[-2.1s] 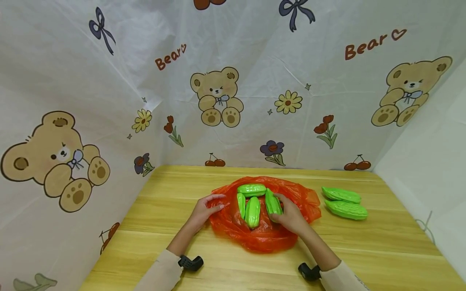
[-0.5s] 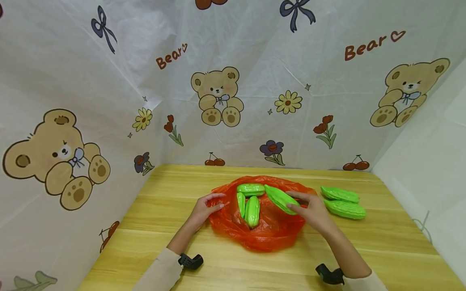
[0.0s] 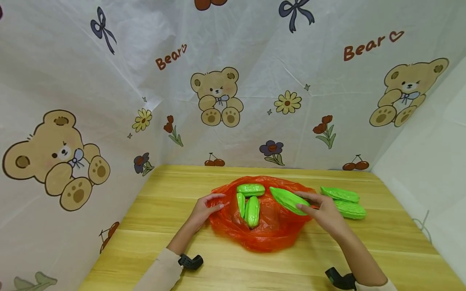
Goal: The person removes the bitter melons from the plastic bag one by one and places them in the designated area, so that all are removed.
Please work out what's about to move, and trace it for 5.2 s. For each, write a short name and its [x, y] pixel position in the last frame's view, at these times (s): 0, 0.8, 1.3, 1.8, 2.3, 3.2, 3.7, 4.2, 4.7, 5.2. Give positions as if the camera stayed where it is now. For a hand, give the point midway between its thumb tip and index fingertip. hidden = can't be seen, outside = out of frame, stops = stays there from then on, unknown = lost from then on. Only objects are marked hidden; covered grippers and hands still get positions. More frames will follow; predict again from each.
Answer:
green bitter melon: [290, 201] [310, 200] [324, 202] [335, 207] [342, 211] [347, 221] stops
right hand: [299, 200] [322, 200] [337, 202] [348, 208] [354, 212] [358, 222] [358, 224] [361, 226] [360, 217] [337, 207]

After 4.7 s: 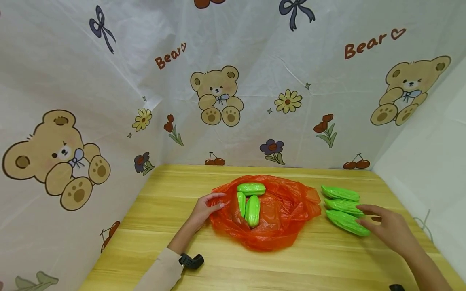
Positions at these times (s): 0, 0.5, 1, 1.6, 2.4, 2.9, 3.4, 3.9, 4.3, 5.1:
right hand: [360, 216] [338, 206] [309, 204] [285, 203] [267, 203] [260, 205] [258, 206] [254, 209] [254, 206] [257, 204]

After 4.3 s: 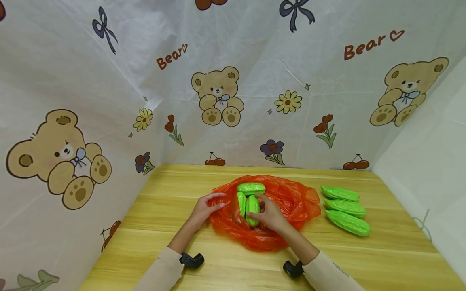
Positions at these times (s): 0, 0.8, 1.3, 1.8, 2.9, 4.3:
green bitter melon: [253, 210] [255, 210] [258, 203] [262, 201] [284, 207] [333, 214]
right hand: [254, 206] [257, 204] [263, 198] [266, 197] [289, 205] [339, 212]

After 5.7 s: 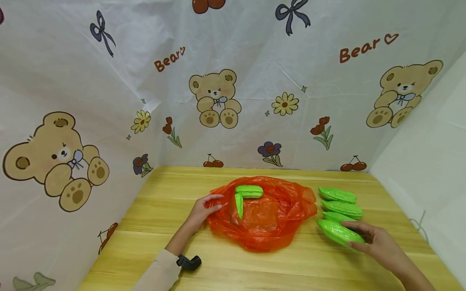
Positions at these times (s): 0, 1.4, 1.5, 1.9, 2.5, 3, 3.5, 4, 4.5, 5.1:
green bitter melon: [341, 234] [340, 242] [340, 242] [340, 243] [344, 247] stops
right hand: [348, 235] [349, 243] [349, 243] [351, 245] [345, 227] [315, 214] [291, 203] [274, 195] [264, 192] [260, 190]

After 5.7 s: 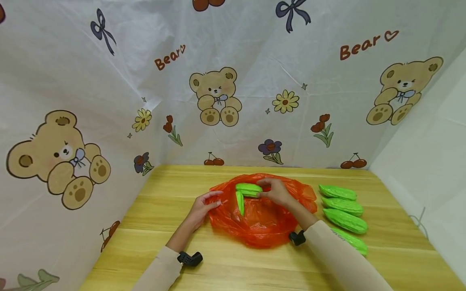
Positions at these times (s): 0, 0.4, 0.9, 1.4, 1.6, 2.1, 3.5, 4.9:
green bitter melon: [249, 189] [249, 190] [249, 192] [252, 190] [254, 189] [263, 191] [294, 210] [326, 237]
right hand: [260, 190] [257, 191] [257, 192] [261, 190] [264, 188] [274, 191] [308, 210] [343, 238]

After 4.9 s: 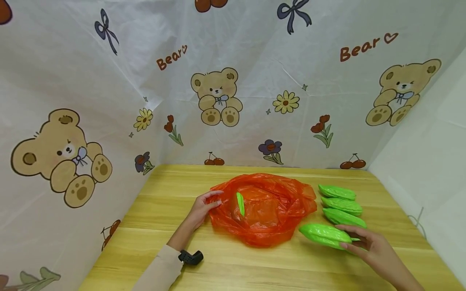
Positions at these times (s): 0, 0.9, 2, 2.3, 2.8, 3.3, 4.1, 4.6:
green bitter melon: [325, 236] [332, 251] [345, 258] [347, 257] stops
right hand: [342, 237] [349, 252] [364, 264] [366, 263] [368, 259] [366, 255] [342, 229] [315, 214]

